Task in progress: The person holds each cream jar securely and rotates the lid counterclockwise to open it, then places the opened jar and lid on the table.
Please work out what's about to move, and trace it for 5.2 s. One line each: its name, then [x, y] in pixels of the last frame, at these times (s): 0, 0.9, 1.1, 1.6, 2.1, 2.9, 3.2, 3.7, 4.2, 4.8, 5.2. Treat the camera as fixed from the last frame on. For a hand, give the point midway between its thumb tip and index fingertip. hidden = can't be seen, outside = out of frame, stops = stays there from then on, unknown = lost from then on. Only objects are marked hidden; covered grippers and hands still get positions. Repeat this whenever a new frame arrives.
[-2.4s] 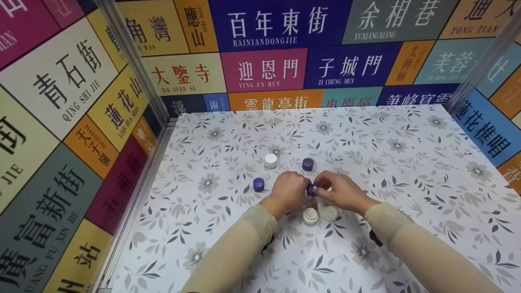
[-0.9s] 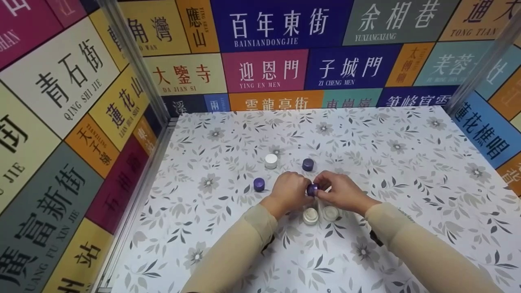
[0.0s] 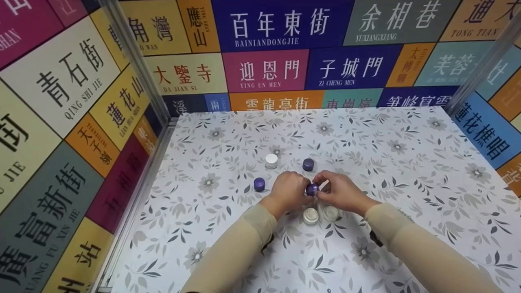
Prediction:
purple jar lid: [314, 190] [315, 189] [315, 189] [325, 185] [324, 185] [322, 189] [325, 191] stops
right hand: [320, 186] [320, 185] [320, 185] [326, 183] [327, 181] [327, 185] [329, 187] [331, 190] stops

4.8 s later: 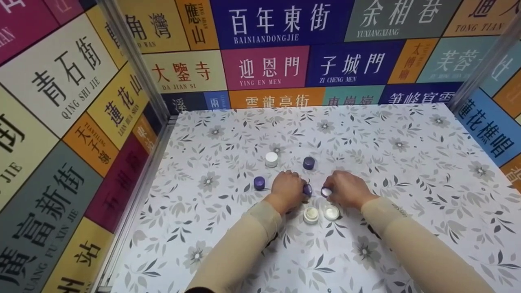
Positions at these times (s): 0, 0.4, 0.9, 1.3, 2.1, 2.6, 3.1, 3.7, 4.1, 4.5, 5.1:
left hand: [309, 188] [310, 187] [311, 186] [309, 187] [309, 188] [304, 190] [303, 170] [309, 163] stops

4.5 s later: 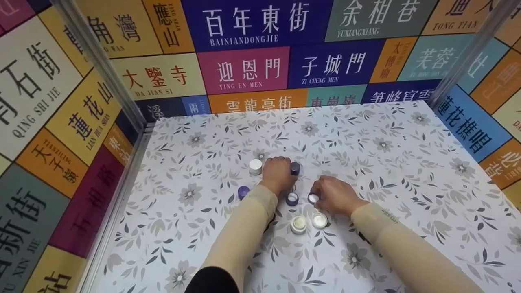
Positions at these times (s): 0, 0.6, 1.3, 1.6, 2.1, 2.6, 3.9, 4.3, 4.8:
small purple cream jar: [295, 170] [294, 170] [289, 175] [287, 181] [283, 186] [282, 189] [282, 188] [284, 188] [287, 188]
purple jar lid: [295, 166] [295, 167] [290, 172] [289, 178] [285, 183] [284, 186] [287, 186] stops
left hand: [296, 168] [296, 167] [292, 173] [290, 178] [287, 183] [286, 186] [286, 185] [289, 186] [293, 186]
right hand: [320, 196] [320, 197] [319, 197] [319, 196] [319, 195] [319, 194] [290, 183] [292, 183] [295, 183]

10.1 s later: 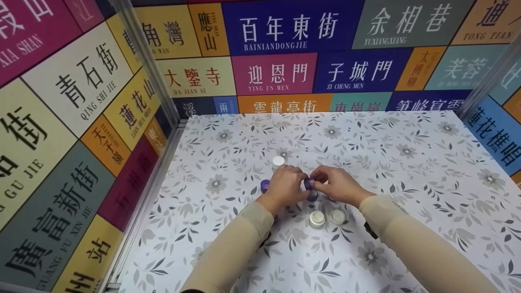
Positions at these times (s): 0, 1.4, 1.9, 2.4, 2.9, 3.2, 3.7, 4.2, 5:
purple jar lid: [310, 183] [310, 183] [311, 183] [311, 182] [311, 183] [311, 182] [313, 180] [323, 176] [327, 172]
right hand: [316, 178] [316, 178] [316, 177] [315, 177] [315, 178] [315, 178] [317, 177] [325, 173] [330, 170]

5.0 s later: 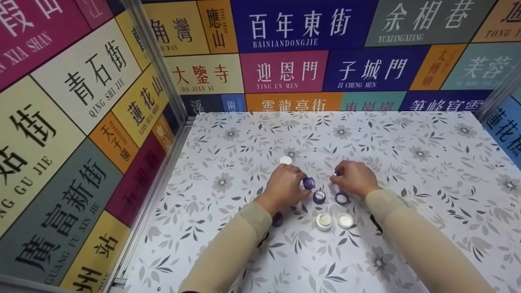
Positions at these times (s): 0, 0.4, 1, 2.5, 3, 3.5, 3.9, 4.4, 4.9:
small purple cream jar: [309, 183] [307, 182] [308, 183] [307, 182] [310, 178] [320, 176] stops
left hand: [311, 181] [310, 180] [311, 180] [310, 180] [313, 177] [320, 176] [323, 175] stops

